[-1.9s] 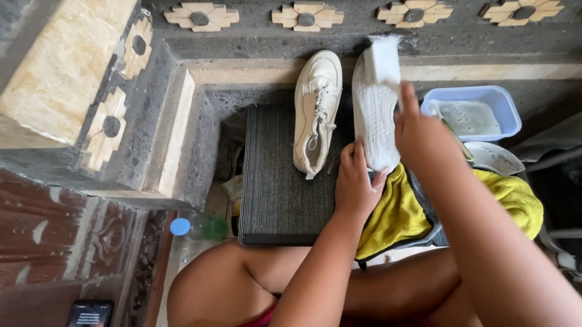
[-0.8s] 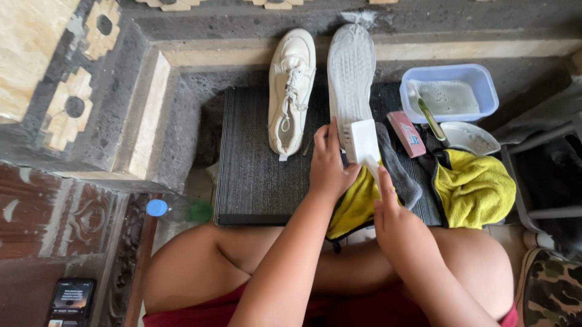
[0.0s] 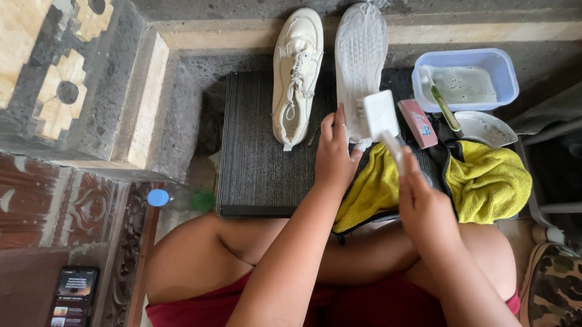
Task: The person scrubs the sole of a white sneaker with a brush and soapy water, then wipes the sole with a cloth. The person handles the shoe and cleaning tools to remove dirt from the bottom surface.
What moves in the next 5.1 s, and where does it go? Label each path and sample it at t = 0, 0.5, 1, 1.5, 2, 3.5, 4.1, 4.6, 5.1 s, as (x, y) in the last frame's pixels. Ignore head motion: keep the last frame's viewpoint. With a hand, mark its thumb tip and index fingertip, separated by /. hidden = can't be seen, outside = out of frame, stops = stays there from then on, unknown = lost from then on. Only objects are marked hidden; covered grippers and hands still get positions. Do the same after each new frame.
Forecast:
white scrub brush: (386, 132) (381, 123) (384, 98) (386, 102) (375, 60) (393, 36) (399, 35) (368, 74) (382, 113)
white sneaker with soapy sole: (360, 69) (361, 69) (363, 73) (364, 72) (366, 81) (371, 81) (370, 86) (367, 86) (369, 72)
left hand: (356, 148)/(338, 108) (356, 143)/(341, 106) (361, 147)/(344, 106) (367, 146)/(346, 106) (372, 149)/(348, 107) (375, 153)/(356, 111) (375, 157)/(353, 115) (372, 156)/(350, 113) (371, 154)/(351, 111)
right hand: (401, 183)/(406, 154) (394, 169)/(398, 138) (399, 143)/(402, 111) (396, 148)/(403, 119) (384, 106)/(386, 72) (408, 73)/(408, 41) (408, 73)/(414, 44) (381, 121)/(386, 84) (389, 171)/(393, 134)

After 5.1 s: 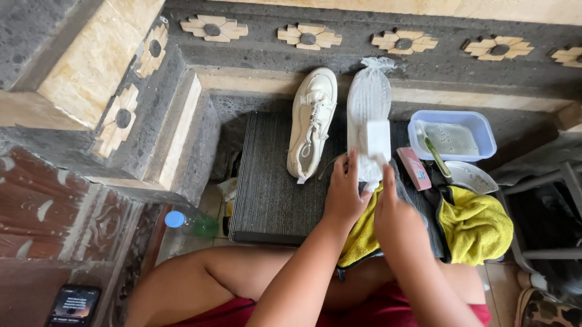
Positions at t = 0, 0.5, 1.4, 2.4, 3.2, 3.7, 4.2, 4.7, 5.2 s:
white scrub brush: (379, 153) (390, 74) (392, 83) (386, 100) (374, 79) (370, 99) (369, 81) (372, 140) (379, 80)
white sneaker with soapy sole: (368, 118) (370, 122) (369, 128) (367, 130) (365, 134) (360, 133) (359, 131) (366, 120) (366, 129)
right hand: (385, 203)/(388, 171) (395, 111)/(399, 84) (400, 118)/(405, 92) (406, 143)/(401, 106) (404, 131)/(386, 77) (379, 152)/(373, 114) (364, 118)/(365, 87) (371, 180)/(380, 150) (385, 116)/(392, 90)

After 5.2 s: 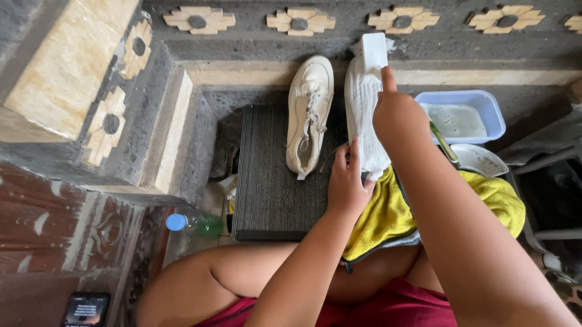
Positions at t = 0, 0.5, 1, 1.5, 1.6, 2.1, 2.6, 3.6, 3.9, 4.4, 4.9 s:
white scrub brush: (376, 61) (384, 118) (392, 84) (386, 66) (388, 68) (380, 158) (371, 110) (378, 154) (382, 153) (375, 123) (374, 104)
left hand: (369, 177)/(354, 136) (369, 178)/(356, 141) (373, 179)/(357, 137) (368, 174)/(357, 134) (370, 174)/(358, 135) (366, 175)/(354, 141) (360, 151)/(357, 153) (365, 172)/(351, 137) (366, 173)/(352, 138) (370, 175)/(351, 138) (370, 177)/(353, 138)
right hand: (385, 99)/(391, 72) (390, 154)/(395, 122) (402, 120)/(408, 91) (395, 104)/(399, 78) (393, 111)/(398, 80) (388, 205)/(394, 172) (380, 160)/(384, 118) (399, 214)/(392, 197) (395, 197)/(396, 164) (387, 161)/(391, 131) (379, 143)/(386, 117)

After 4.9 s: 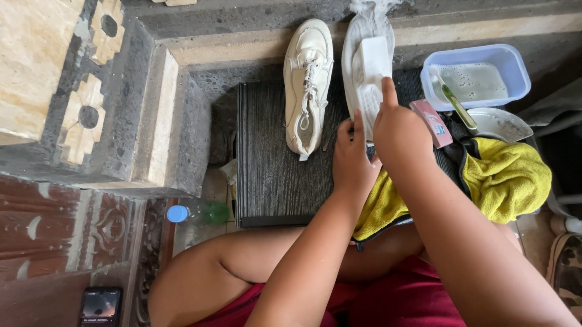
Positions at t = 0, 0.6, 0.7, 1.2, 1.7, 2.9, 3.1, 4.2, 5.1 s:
white scrub brush: (377, 69) (414, 26) (450, 34) (471, 90) (482, 100) (478, 104) (487, 102) (483, 104) (486, 109)
left hand: (377, 152)/(356, 110) (378, 152)/(357, 112) (375, 151)/(355, 113) (445, 149)/(443, 112) (427, 162)/(430, 136) (426, 165)/(437, 139) stops
right hand: (385, 114)/(392, 83) (431, 53)/(433, 29) (472, 64)/(462, 45) (482, 114)/(486, 99) (513, 133)/(519, 116) (498, 134)/(492, 123) (498, 136)/(493, 127) (504, 143)/(495, 138) (509, 143)/(504, 143)

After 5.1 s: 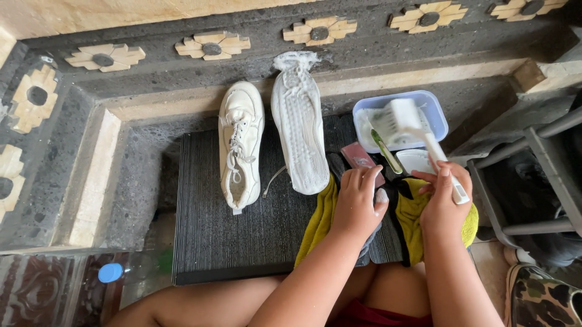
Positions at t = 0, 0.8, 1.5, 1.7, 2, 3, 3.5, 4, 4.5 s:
white scrub brush: (425, 138) (427, 132) (358, 114) (323, 121) (322, 123) (323, 144) (316, 160) (340, 168) (333, 162)
white sneaker with soapy sole: (300, 130) (300, 130) (300, 132) (296, 137) (295, 143) (300, 145) (305, 156) (333, 161) (324, 156)
left hand: (380, 192)/(380, 168) (384, 193)/(378, 168) (336, 190)/(291, 158) (330, 194)/(296, 158) (328, 196)/(296, 159) (327, 191)/(294, 156) (327, 202)/(295, 167) (346, 203)/(311, 170) (332, 198)/(308, 167)
right hand: (448, 169)/(444, 169) (455, 163)/(449, 153) (393, 174)/(384, 149) (353, 173)/(351, 144) (351, 170)/(357, 143) (347, 204)/(346, 175) (346, 218)/(335, 167) (383, 219)/(357, 165) (362, 203)/(346, 158)

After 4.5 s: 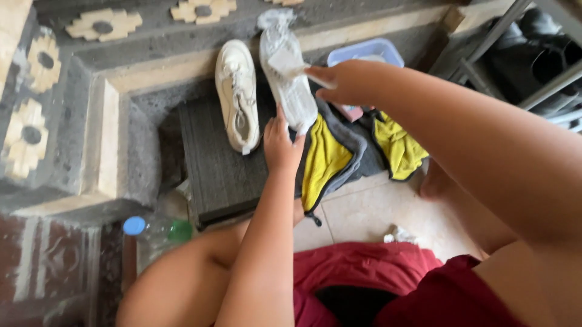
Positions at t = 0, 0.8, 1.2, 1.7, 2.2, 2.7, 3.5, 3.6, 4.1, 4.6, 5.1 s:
white scrub brush: (295, 69) (318, 70) (329, 46) (320, 101) (329, 98) (320, 100) (291, 62) (293, 68) (330, 64) (312, 57) (315, 55)
white sneaker with soapy sole: (288, 82) (298, 100) (302, 100) stops
left hand: (302, 133)/(277, 106) (312, 154)/(290, 127) (319, 153)/(290, 122) (318, 162)/(290, 126) stops
right hand: (321, 94)/(305, 69) (352, 90)/(335, 68) (366, 73)/(357, 45) (352, 124)/(332, 103) (360, 114)/(349, 98) (350, 113)/(337, 95) (314, 76)/(306, 58) (316, 84)/(310, 65) (359, 94)/(349, 61) (347, 84)/(340, 59) (350, 74)/(344, 51)

